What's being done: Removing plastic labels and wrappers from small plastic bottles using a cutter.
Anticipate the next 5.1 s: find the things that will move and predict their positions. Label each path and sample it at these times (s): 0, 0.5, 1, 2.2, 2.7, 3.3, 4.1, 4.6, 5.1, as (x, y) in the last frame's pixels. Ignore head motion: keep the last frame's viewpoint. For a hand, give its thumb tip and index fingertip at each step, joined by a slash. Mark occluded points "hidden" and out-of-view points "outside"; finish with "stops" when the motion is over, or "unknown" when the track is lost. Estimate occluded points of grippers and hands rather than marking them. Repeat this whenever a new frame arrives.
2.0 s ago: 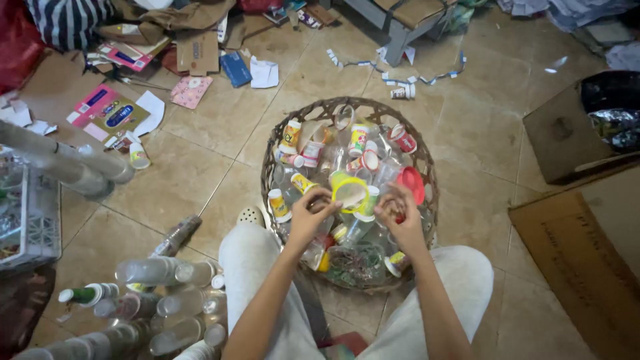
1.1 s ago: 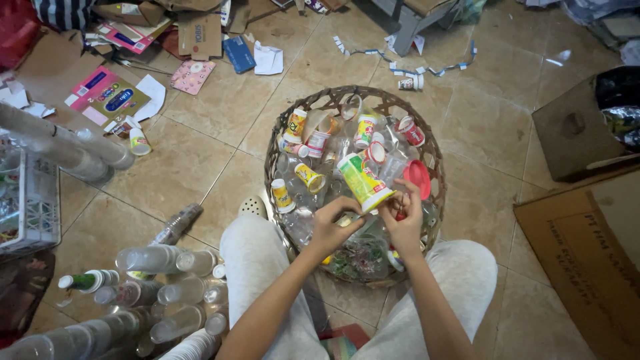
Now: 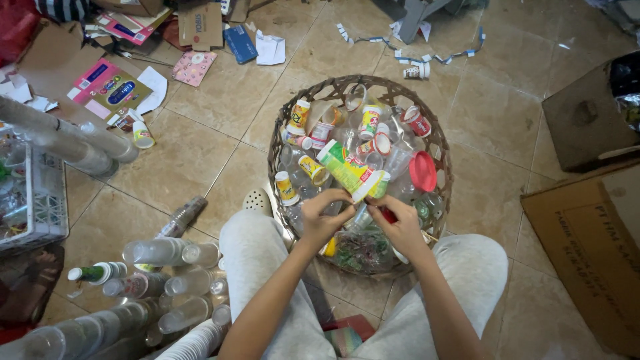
yellow, green and pink printed plastic cup: (349, 170) (349, 169) (347, 169) (326, 189) (323, 195) (323, 194) (320, 193) (322, 193) (327, 195)
red cutter: (386, 213) (384, 214) (383, 213) (363, 225) (361, 226) (363, 227) (359, 230) (360, 233) (363, 224)
left hand: (357, 205)/(349, 203) (357, 201)/(351, 203) (359, 199)/(351, 203) (317, 172)/(325, 169) (316, 177)/(318, 181) (314, 179)/(314, 175) (311, 180)/(310, 174) (313, 181)/(313, 173) (324, 181)/(319, 174)
right hand: (366, 210)/(369, 207) (367, 206)/(367, 206) (366, 202)/(368, 205) (352, 226)/(347, 210) (342, 226)/(343, 222) (344, 228)/(343, 224) (342, 228)/(347, 225) (344, 232)/(345, 228) (350, 221)/(350, 219)

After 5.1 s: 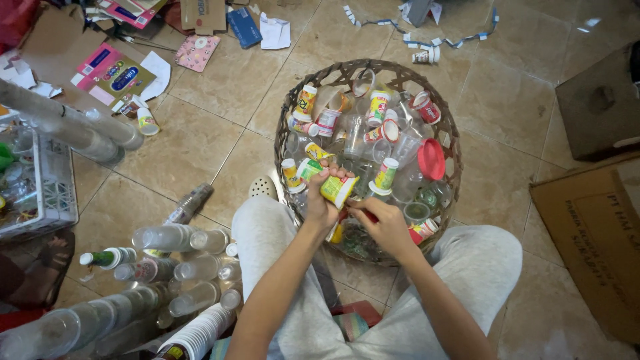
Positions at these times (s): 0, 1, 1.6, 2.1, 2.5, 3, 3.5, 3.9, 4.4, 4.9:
yellow, green and pink printed plastic cup: (329, 184) (329, 183) (333, 183) (342, 186) (341, 184) (324, 188) (319, 179) (319, 180) (325, 184) (349, 199)
red cutter: (366, 214) (372, 211) (374, 198) (382, 194) (381, 191) (458, 241) (437, 240) (438, 243) (430, 255) (413, 279)
left hand: (326, 170)/(322, 163) (322, 169)/(319, 165) (324, 165)/(329, 170) (331, 168)/(334, 172) (329, 168)/(332, 173) (313, 169)/(318, 173) (307, 169)/(313, 165) (307, 168)/(313, 166) (314, 164)/(331, 163) (329, 186)/(354, 174)
right hand: (353, 211)/(353, 209) (355, 210)/(356, 190) (364, 196)/(357, 189) (376, 194)/(364, 188) (373, 193)/(365, 185) (385, 218)/(383, 218) (378, 234)/(375, 233) (384, 232)/(389, 234) (383, 211)/(385, 205) (402, 234)/(405, 200)

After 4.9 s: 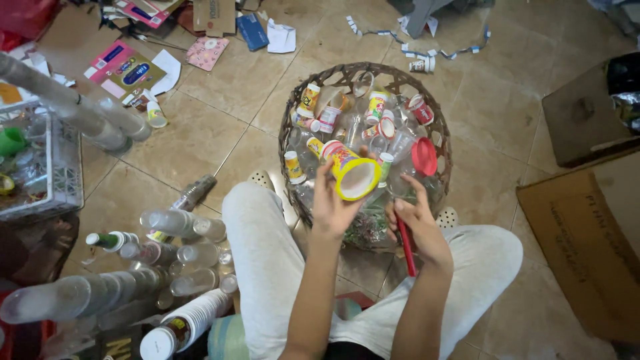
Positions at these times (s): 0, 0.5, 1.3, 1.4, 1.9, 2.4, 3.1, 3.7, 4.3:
yellow, green and pink printed plastic cup: (350, 171) (350, 187) (339, 203) (339, 202) (344, 201) (352, 206) (354, 208) (347, 207) (356, 211)
red cutter: (406, 245) (397, 271) (384, 247) (384, 246) (387, 235) (396, 225) (398, 234) (412, 227) (400, 226)
left hand: (332, 158)/(355, 150) (340, 181)/(356, 170) (331, 191)/(346, 187) (329, 191)/(345, 188) (338, 188)/(351, 187) (347, 189)/(353, 190) (343, 189)/(355, 190) (337, 187)/(340, 191) (352, 196)/(357, 196)
right hand: (397, 203)/(400, 176) (378, 238)/(375, 234) (364, 243)/(367, 246) (364, 244)/(366, 242) (368, 228)/(370, 229) (380, 224)/(388, 210) (382, 227)/(382, 221) (388, 224)/(398, 199) (381, 216)/(421, 186)

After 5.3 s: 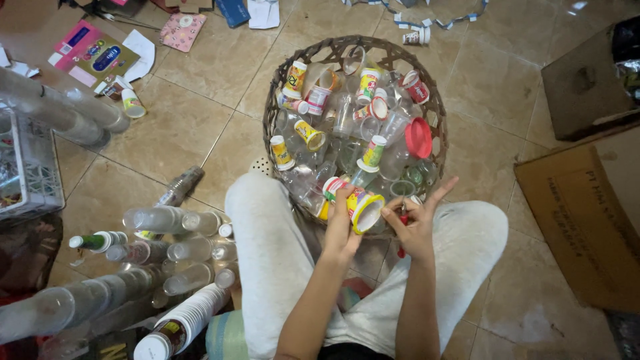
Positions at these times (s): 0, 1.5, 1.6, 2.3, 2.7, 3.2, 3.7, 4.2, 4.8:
yellow, green and pink printed plastic cup: (353, 204) (331, 199) (333, 201) (329, 202) (324, 201) (330, 201) (313, 197) (325, 194) (333, 192)
red cutter: (403, 224) (387, 232) (387, 233) (377, 232) (400, 228) (400, 226) hidden hidden (381, 245)
left hand: (349, 188)/(351, 190) (317, 185)/(336, 178) (319, 186)/(337, 181) (311, 179)/(325, 179) (305, 176)/(316, 178) (313, 177)/(322, 180) (297, 176)/(302, 177) (333, 181)/(321, 169) (357, 200)/(311, 175)
right hand: (385, 211)/(457, 181) (372, 232)/(381, 187) (371, 233)/(377, 192) (357, 228)/(359, 227) (353, 222)/(351, 215) (362, 214)/(357, 206) (392, 198)/(393, 185) (361, 212)/(370, 208) (360, 194)/(359, 181)

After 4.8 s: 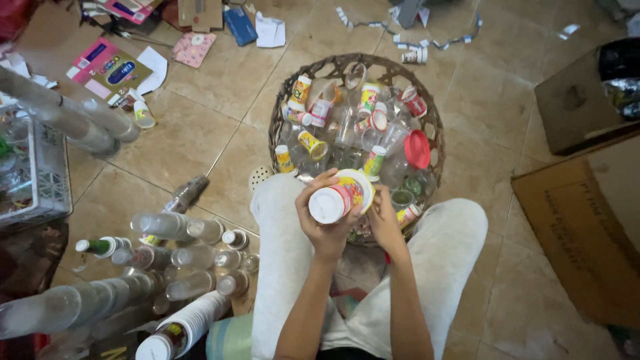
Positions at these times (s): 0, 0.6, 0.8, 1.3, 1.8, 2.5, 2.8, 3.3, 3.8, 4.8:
yellow, green and pink printed plastic cup: (341, 197) (344, 207) (345, 213) (334, 217) (312, 217) (333, 220) (341, 221) (340, 221) (346, 225) (327, 211)
red cutter: (386, 252) hidden hidden hidden (367, 238) (380, 235) hidden hidden hidden hidden
yellow plastic seal strip: hidden hidden hidden hidden (350, 215) (370, 220) (379, 228) (382, 231) (384, 230) (365, 231)
left hand: (364, 205)/(320, 181) (376, 197)/(336, 183) (370, 202)/(332, 193) (352, 208)/(315, 204) (325, 198)/(290, 197) (348, 210)/(315, 199) (361, 214)/(327, 194) (361, 221)/(328, 193) (365, 228)/(337, 197) (347, 193)/(303, 185)
right hand: (365, 202)/(364, 190) (383, 236)/(387, 243) (383, 240)/(391, 248) (368, 238)/(374, 241) (361, 240)/(359, 240) (374, 237)/(391, 253) (383, 235)/(392, 253) (380, 242)/(397, 257) (392, 242)/(406, 255) (363, 240)/(380, 254)

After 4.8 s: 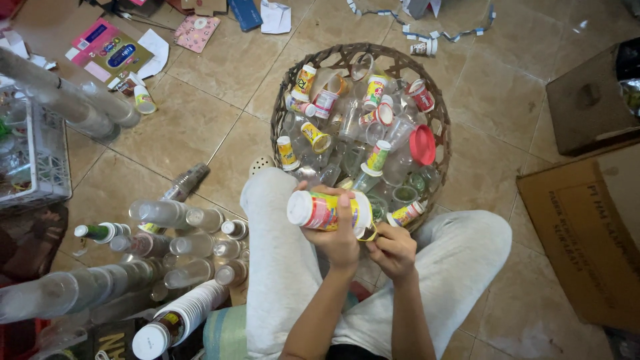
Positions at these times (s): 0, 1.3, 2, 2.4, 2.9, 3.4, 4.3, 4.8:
yellow, green and pink printed plastic cup: (329, 212) (345, 222) (349, 217) (348, 211) (353, 206) (352, 202) (357, 208) (338, 203)
red cutter: hidden (392, 240) (393, 232) (402, 234) (400, 226) (400, 229) (397, 242) (412, 234)
yellow plastic seal strip: (368, 233) (379, 245) (388, 232) (390, 237) hidden hidden (405, 211) (435, 192)
left hand: (350, 195)/(306, 185) (371, 214)/(334, 197) (373, 210)/(342, 191) (372, 201)/(343, 188) (377, 199)/(348, 179) (370, 196)/(343, 176) (378, 204)/(354, 181) (357, 203)/(332, 173)
right hand: (365, 242)/(382, 256) (385, 242)/(399, 257) (387, 233)/(397, 245) (384, 232)/(391, 237) (389, 226)/(397, 240) (388, 224)/(396, 235) (397, 215)/(450, 192) (421, 193)/(435, 189)

